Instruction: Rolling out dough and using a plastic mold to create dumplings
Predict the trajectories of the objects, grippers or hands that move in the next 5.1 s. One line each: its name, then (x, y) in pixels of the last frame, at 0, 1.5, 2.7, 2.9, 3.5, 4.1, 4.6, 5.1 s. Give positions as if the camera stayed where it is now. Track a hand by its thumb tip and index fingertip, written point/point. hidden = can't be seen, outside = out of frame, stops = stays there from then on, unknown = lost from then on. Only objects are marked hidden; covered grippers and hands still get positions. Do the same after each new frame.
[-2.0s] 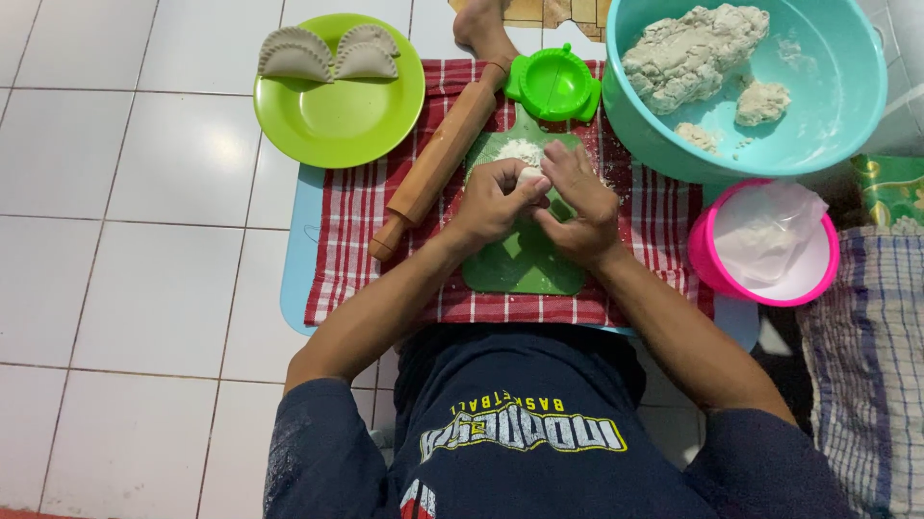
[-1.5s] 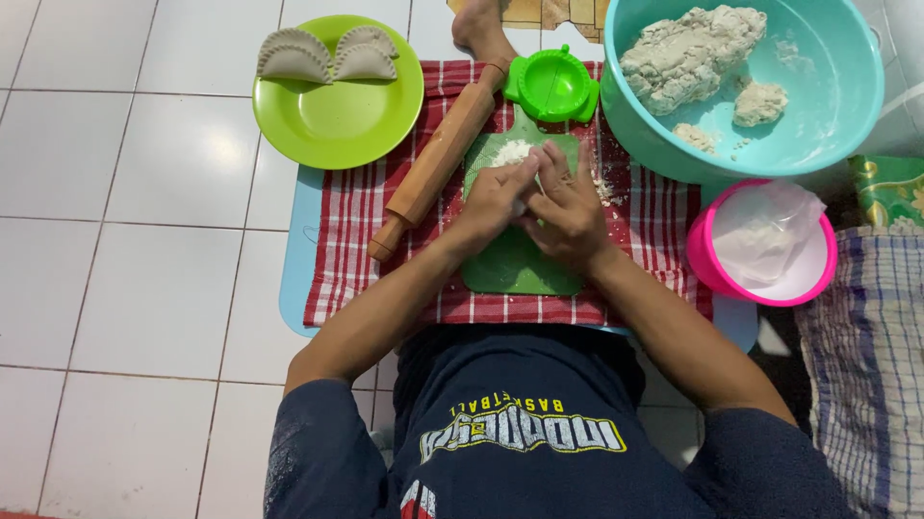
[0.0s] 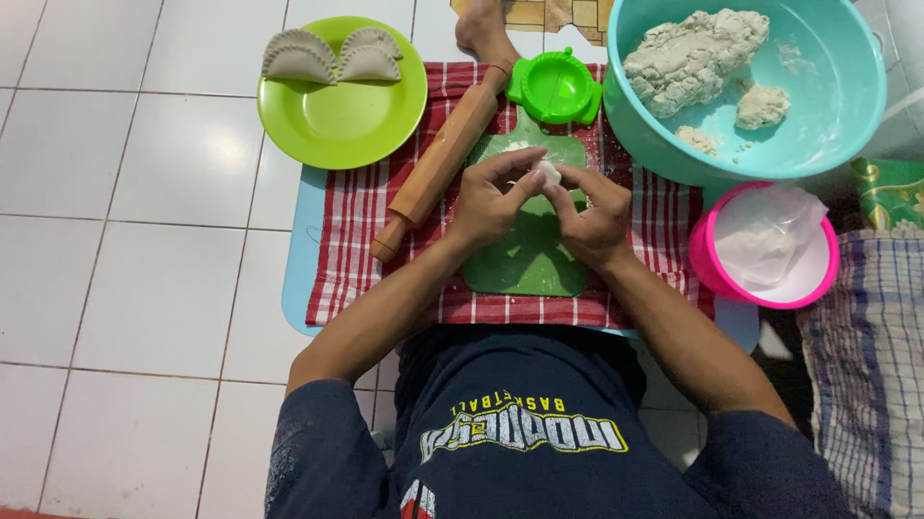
small piece of white dough: (547, 173) (547, 186) (563, 184) (557, 194) (557, 210) (548, 202) (548, 200) (546, 216)
left hand: (541, 169)/(542, 150) (541, 174)/(541, 172) (554, 190)/(558, 174) (560, 200)/(560, 179) (551, 194)/(537, 222) (562, 216)/(536, 222) (559, 211)/(538, 233) (551, 195)/(526, 229)
right hand: (548, 181)/(550, 168) (554, 176)/(554, 179) (545, 194)/(555, 201) (548, 195)/(555, 199) (544, 213)/(554, 229) (559, 192)/(564, 222) (561, 189)/(572, 225) (552, 199)/(564, 233)

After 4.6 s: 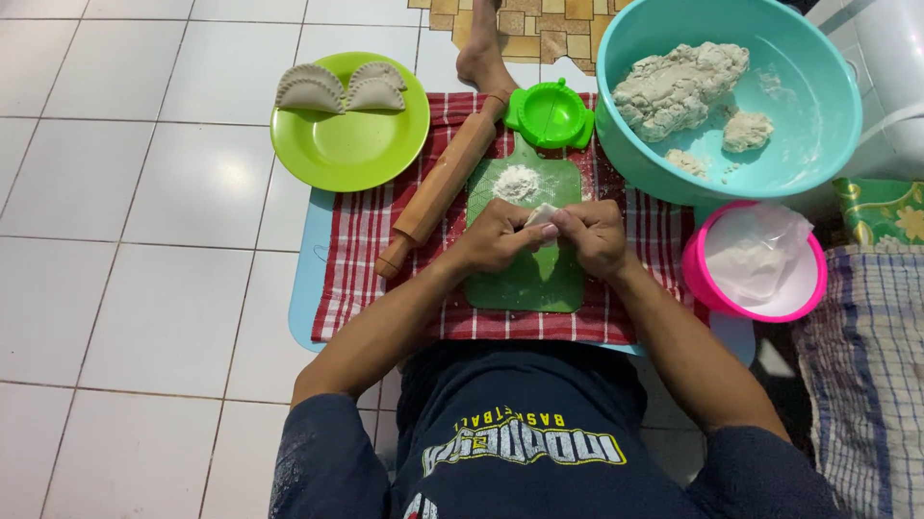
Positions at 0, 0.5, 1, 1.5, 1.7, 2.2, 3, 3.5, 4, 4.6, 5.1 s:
left hand: (555, 229)/(535, 250) (547, 214)/(524, 246) (542, 206)/(534, 222) (543, 205)/(532, 221) (549, 216)/(535, 227) (545, 211)/(523, 229) (550, 231)/(532, 244) (550, 220)/(539, 223) (547, 214)/(532, 233) (538, 205)/(533, 215) (545, 212)/(539, 215)
right hand: (557, 209)/(568, 243) (548, 219)/(561, 251) (536, 234)/(547, 252) (536, 224)/(549, 245) (539, 234)/(546, 247) (534, 244)/(551, 259) (562, 220)/(557, 258) (555, 210)/(563, 236) (552, 215)/(563, 246) (550, 208)/(549, 225) (552, 206)/(551, 213)

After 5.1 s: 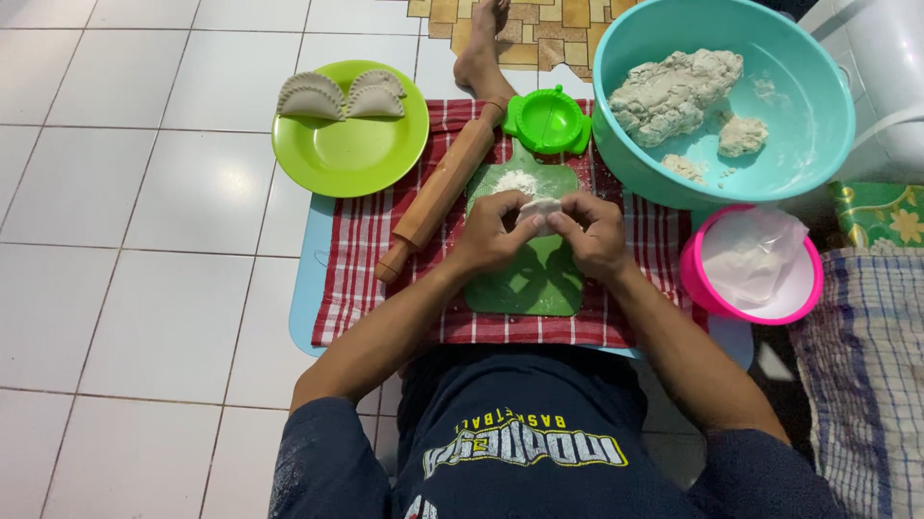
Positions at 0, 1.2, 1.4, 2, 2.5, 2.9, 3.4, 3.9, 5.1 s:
small piece of white dough: (540, 215) (542, 209) (547, 210) (540, 208) (552, 203) (550, 189) (541, 203) (519, 213) hidden
left hand: (543, 215)/(537, 218) (539, 210)/(539, 202) (538, 207)/(539, 200) (537, 211)/(535, 192) (543, 213)/(541, 203) (530, 230)/(545, 204) (538, 202)/(536, 180) (541, 198)/(549, 196) (481, 159)/(504, 203)
right hand: (551, 210)/(549, 217) (549, 208)/(553, 194) (557, 208)/(557, 199) (549, 207)/(544, 203) (552, 204)/(555, 190) (537, 215)/(557, 179) (536, 217)/(536, 191) (518, 239)/(535, 189) (520, 241)/(521, 225)

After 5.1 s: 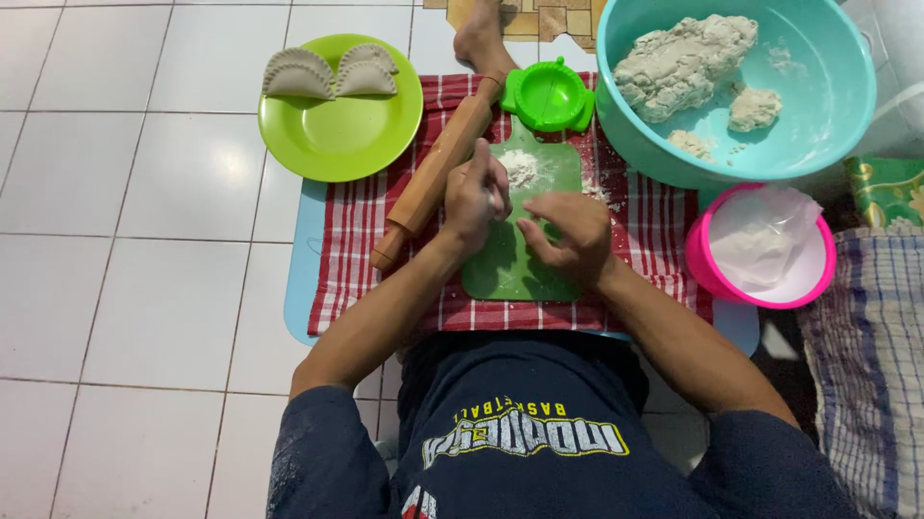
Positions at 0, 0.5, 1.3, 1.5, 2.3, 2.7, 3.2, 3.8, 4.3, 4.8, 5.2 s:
small piece of white dough: hidden (540, 180) (549, 200) (550, 201) (553, 190) (547, 183) (550, 203) (540, 192) (540, 201) (545, 182) (546, 195)
left hand: (480, 139)/(505, 185) (540, 179)/(544, 159) (550, 198)/(554, 183) (551, 200)/(552, 186) (549, 201)/(546, 177) (549, 195)/(541, 167) (546, 206)/(545, 204) (545, 185)/(538, 186) (540, 183)/(541, 187) (544, 187)/(535, 182) (544, 183)/(539, 199)
right hand: (521, 225)/(522, 208) (539, 197)/(548, 190) (552, 191)/(557, 225) (553, 189)/(556, 223) (561, 188)/(548, 221) (546, 200)/(554, 220) (551, 200)/(567, 225) (551, 188)/(545, 173) (548, 186)/(547, 188) (555, 183)/(551, 201) (556, 192)/(559, 211)

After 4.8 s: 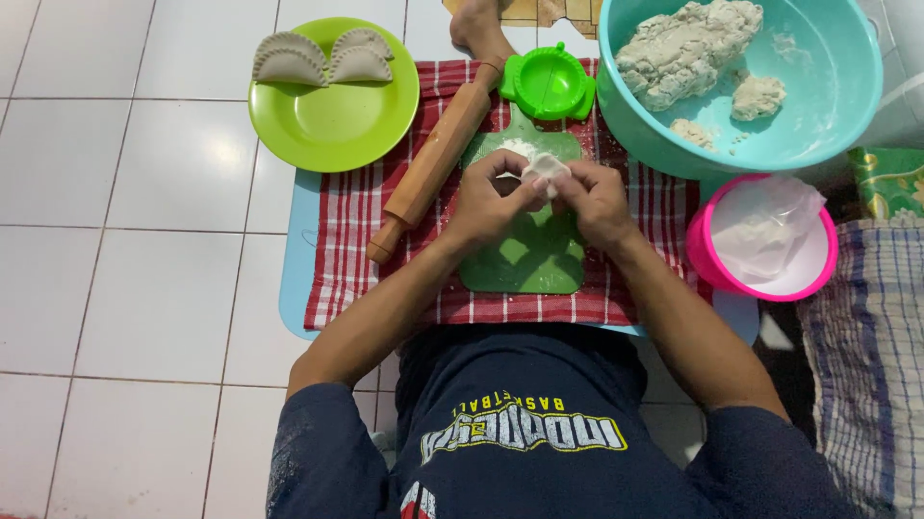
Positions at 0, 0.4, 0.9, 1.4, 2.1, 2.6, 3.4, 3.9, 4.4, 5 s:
small piece of white dough: (544, 173) (546, 186) (538, 190) (539, 184) (541, 265) (551, 343) (528, 264) (541, 190) (557, 155) (551, 156)
left hand: (543, 179)/(534, 174) (543, 174)/(539, 191) (552, 193)/(536, 200) (547, 192)/(529, 213) (536, 249)/(511, 272) (541, 341)/(539, 336) (529, 253)/(515, 264) (548, 185)/(523, 198) (550, 129)/(541, 159) (551, 124)/(553, 123)
right hand: (555, 174)/(550, 192) (555, 183)/(558, 202) (556, 176)/(555, 201) (547, 190)/(552, 207) (537, 271)/(553, 290) (543, 352)/(535, 350) (533, 262)/(545, 277) (545, 196)/(557, 220) (562, 140)/(564, 173) (562, 137)/(557, 147)

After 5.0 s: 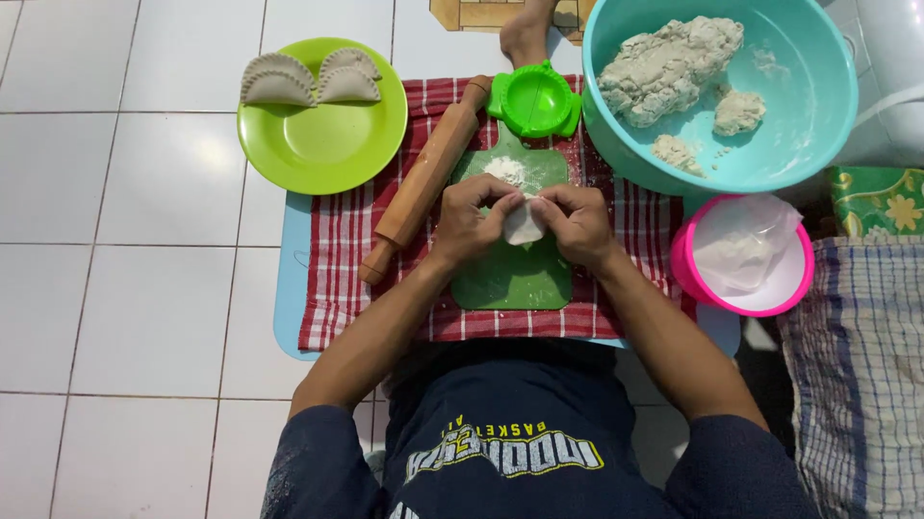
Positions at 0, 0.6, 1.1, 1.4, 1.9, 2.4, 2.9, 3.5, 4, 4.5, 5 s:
small piece of white dough: (523, 219) (521, 213) (524, 218) (523, 196) (528, 198) (521, 215) (523, 226) (524, 216) (522, 206) (532, 216) (511, 228)
left hand: (521, 194)/(523, 193) (518, 198)/(513, 205) (525, 207)/(513, 219) (524, 199)/(509, 212) (530, 208)/(508, 220) (529, 210)/(527, 204) (526, 205)/(521, 219) (527, 210)/(519, 217) (523, 203)/(513, 216) (524, 202)/(519, 227) (495, 175)/(491, 161)
right hand: (534, 199)/(530, 206) (531, 210)/(533, 226) (527, 211)/(527, 218) (527, 209)/(531, 221) (526, 219)/(535, 226) (533, 210)/(550, 237) (526, 212)/(528, 218) (538, 202)/(535, 217) (526, 215)/(534, 227) (535, 210)/(539, 233) (521, 229)/(525, 200)

